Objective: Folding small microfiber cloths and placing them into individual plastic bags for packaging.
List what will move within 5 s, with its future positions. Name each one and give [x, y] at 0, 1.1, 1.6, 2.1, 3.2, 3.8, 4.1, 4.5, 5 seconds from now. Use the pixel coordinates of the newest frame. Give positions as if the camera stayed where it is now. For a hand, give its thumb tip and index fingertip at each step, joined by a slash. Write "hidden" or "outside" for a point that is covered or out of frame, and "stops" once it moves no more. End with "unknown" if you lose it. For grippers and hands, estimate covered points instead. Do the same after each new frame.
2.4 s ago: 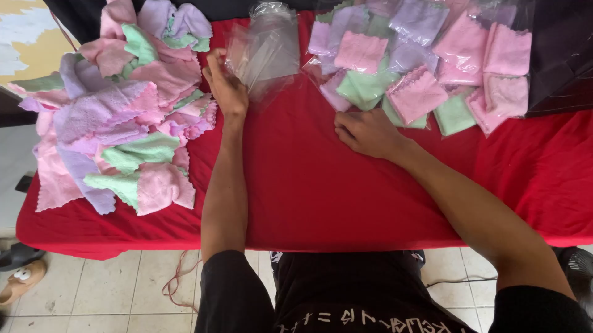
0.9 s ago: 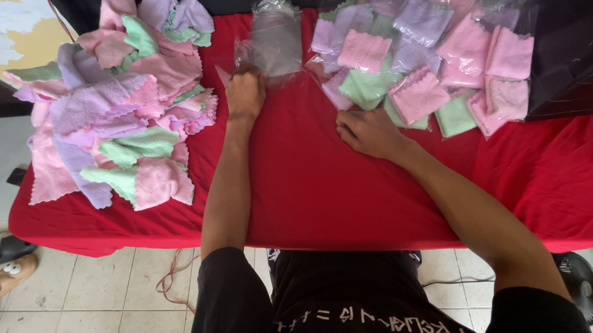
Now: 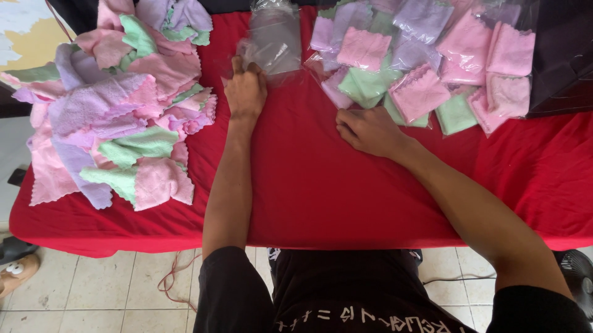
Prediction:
pink and lilac cloth: [169, 73] [169, 73] [169, 73] [169, 73] [169, 73] [160, 70] [174, 48] [283, 92] [313, 139]
clear plastic bag: [250, 59] [241, 54] [237, 62] [243, 58] stops
left hand: [262, 74]/[256, 73] [235, 86]/[257, 45] [266, 70]/[258, 68] [282, 74]/[272, 54] [286, 54]/[287, 30] [182, 86]/[173, 70] [146, 18]/[150, 19] [304, 59]/[282, 43] [295, 93]/[296, 66]
right hand: [340, 125]/[345, 127] [340, 125]/[345, 128] [341, 125]/[344, 127] [341, 125]/[345, 126] [340, 124]/[344, 127] [340, 125]/[344, 127] [339, 123]/[342, 125] [312, 146]/[310, 103] [335, 115]/[330, 111]

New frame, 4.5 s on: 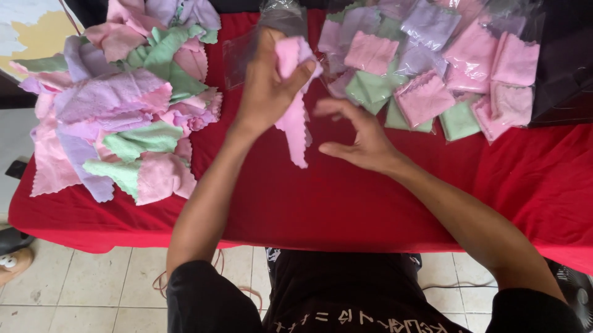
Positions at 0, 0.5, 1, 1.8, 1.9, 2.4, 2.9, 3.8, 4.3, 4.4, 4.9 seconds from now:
pink and lilac cloth: [295, 93] [322, 140] [336, 118] [323, 159] [322, 160] [328, 152] [334, 150] [342, 149] [338, 152] [339, 153] [324, 156]
left hand: [314, 61]/[294, 45] [305, 94]/[307, 67] [302, 121]/[284, 119] [272, 134]/[264, 142] [268, 134]/[263, 139] [276, 128]/[287, 130] [306, 125]/[306, 118] [315, 135]/[315, 130] [316, 152]/[316, 138] [315, 141]/[314, 132] [313, 110]/[313, 104]
right hand: [319, 147]/[318, 104] [342, 117]/[336, 114] [358, 101]/[355, 99] [350, 121]/[346, 113] [339, 121]/[336, 111] [302, 186]/[282, 161] [318, 169]/[317, 176] [315, 198]/[294, 176] [362, 155]/[362, 137] [370, 159]/[373, 131] [340, 147]/[332, 116]

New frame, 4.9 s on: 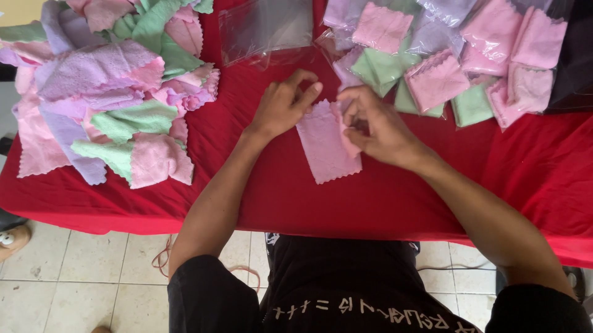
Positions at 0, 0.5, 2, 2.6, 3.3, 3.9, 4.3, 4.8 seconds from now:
pink and lilac cloth: [330, 141] [319, 139] [325, 142] [327, 128] [331, 129] [329, 137] [326, 141] [333, 137]
left hand: [319, 89]/[318, 82] [308, 109]/[314, 89] [298, 71]/[286, 78] [322, 102]/[311, 96] [318, 125]/[329, 111] [310, 140]/[326, 140] [322, 142]/[321, 110] [261, 38]/[252, 46]
right hand: [347, 130]/[340, 96] [329, 165]/[312, 145] [336, 138]/[338, 143] [337, 111]/[336, 105] [344, 115]/[343, 113] [354, 130]/[333, 135] [331, 144]/[322, 112] [348, 131]/[328, 105]

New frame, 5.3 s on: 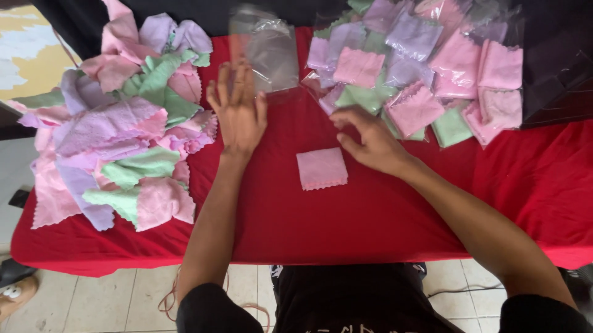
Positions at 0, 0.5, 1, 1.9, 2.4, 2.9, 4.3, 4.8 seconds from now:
pink and lilac cloth: [322, 168] [322, 168] [322, 168] [322, 168] [322, 168] [318, 168] [326, 134] [323, 137]
clear plastic bag: [248, 65] [334, 114] [338, 107] [334, 114] [314, 111] [261, 105] [303, 91] [303, 97]
left hand: [261, 89]/[249, 64] [334, 115]/[303, 73] [328, 115]/[323, 113] [301, 100]/[305, 110] [308, 101]/[290, 78] [243, 83]/[223, 65] [289, 94]/[309, 75] [307, 105]/[316, 91]
right hand: [340, 136]/[332, 119] [365, 98]/[362, 96] [347, 112]/[362, 82] [356, 111]/[342, 113] [314, 162]/[305, 122] [324, 156]/[331, 128] [333, 126]/[347, 112] [335, 126]/[352, 107]

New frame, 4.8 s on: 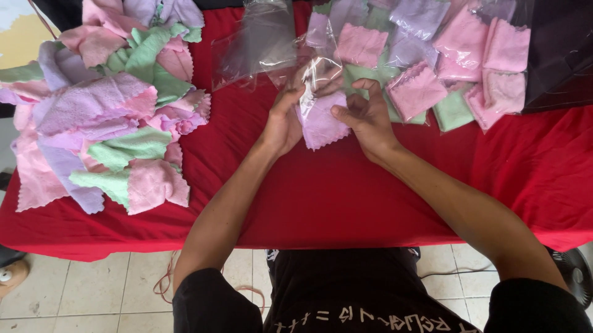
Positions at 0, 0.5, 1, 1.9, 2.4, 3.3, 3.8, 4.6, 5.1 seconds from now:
pink and lilac cloth: [323, 120] [326, 118] [328, 117] [312, 103] [297, 113] [297, 112] [298, 106] [297, 93] [303, 102]
clear plastic bag: [306, 74] [300, 75] [302, 80] [303, 82] [297, 98] [297, 97] [298, 99] [299, 97] [305, 105]
left hand: [308, 84]/[317, 70] [311, 90]/[320, 60] [323, 101]/[323, 60] [278, 73]/[300, 56] [257, 77]/[289, 56] [254, 71]/[292, 46] [262, 73]/[309, 58] [273, 76]/[309, 55] [267, 69]/[295, 84]
right hand: [336, 108]/[354, 89] [333, 107]/[361, 82] [334, 97]/[356, 78] [316, 130]/[307, 92] [298, 148]/[293, 106] [305, 162]/[298, 119] [305, 145]/[295, 103] [303, 152]/[290, 104] [313, 151]/[293, 116]

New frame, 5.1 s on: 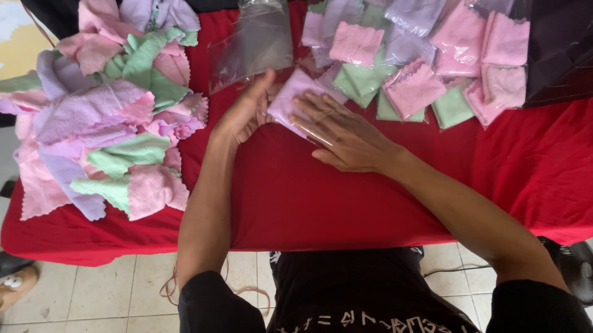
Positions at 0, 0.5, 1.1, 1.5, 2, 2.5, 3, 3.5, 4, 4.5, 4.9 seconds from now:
pink and lilac cloth: [298, 104] [265, 67] [408, 51] [430, 60] [430, 66] stops
clear plastic bag: [301, 106] [269, 66] [408, 51] [427, 55] [429, 62] stops
green and lilac cloth: [148, 68] [148, 68] [148, 68] [148, 68] [148, 68] [148, 68] [143, 52] [266, 105] [296, 124] [315, 143] [314, 150]
left hand: [262, 71]/[291, 85] [258, 66]/[259, 55] [299, 86]/[305, 86] [286, 98]/[288, 100] [285, 103]/[286, 101] [228, 88]/[231, 78] [128, 58]/[131, 64] [279, 93]/[275, 91] [295, 93]/[294, 97] [238, 114]/[244, 126] [281, 125]/[270, 101]
right hand: [310, 153]/[288, 118] [344, 100]/[340, 82] [423, 39]/[422, 33] [448, 50]/[446, 57] [339, 126]/[341, 128] [333, 128]/[329, 132] [333, 128]/[330, 133] [305, 144]/[313, 91] [323, 121]/[323, 120] [343, 84]/[340, 86] [347, 128]/[339, 109]

